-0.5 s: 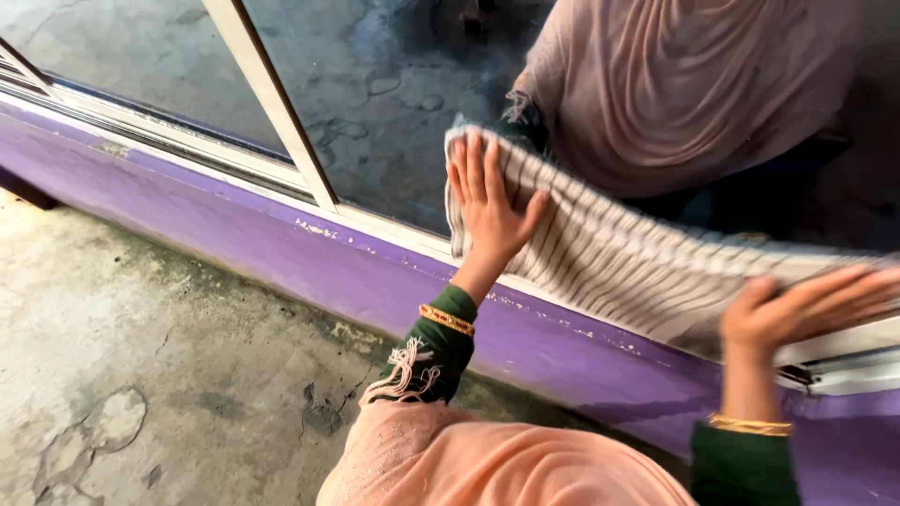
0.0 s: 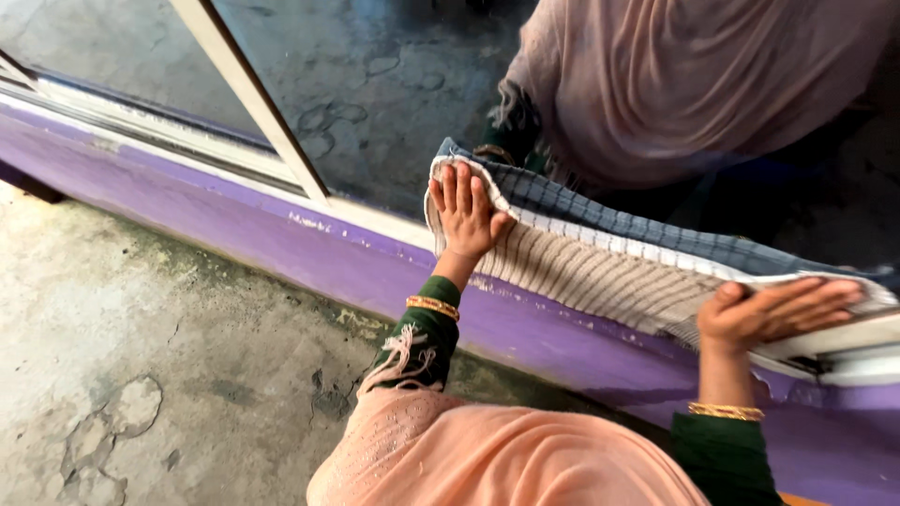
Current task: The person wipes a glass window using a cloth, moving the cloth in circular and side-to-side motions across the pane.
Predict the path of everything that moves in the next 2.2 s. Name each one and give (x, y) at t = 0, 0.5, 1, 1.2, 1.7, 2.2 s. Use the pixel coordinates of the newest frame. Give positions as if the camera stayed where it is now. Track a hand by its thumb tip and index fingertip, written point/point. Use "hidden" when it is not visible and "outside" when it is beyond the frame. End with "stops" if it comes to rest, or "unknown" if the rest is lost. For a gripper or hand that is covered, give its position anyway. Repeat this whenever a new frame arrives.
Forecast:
striped white cloth: (629, 278) (599, 239) (548, 258) (537, 256) (533, 216) (497, 218)
left hand: (505, 217)/(476, 179) (447, 155)/(418, 116) (428, 210)/(407, 181) (425, 197)/(391, 166) (418, 138)/(383, 93) (478, 171)/(459, 119)
right hand: (740, 288)/(822, 279) (702, 245)/(793, 225) (618, 271)/(676, 253) (600, 269)/(664, 247) (598, 213)/(712, 197) (509, 181)/(612, 155)

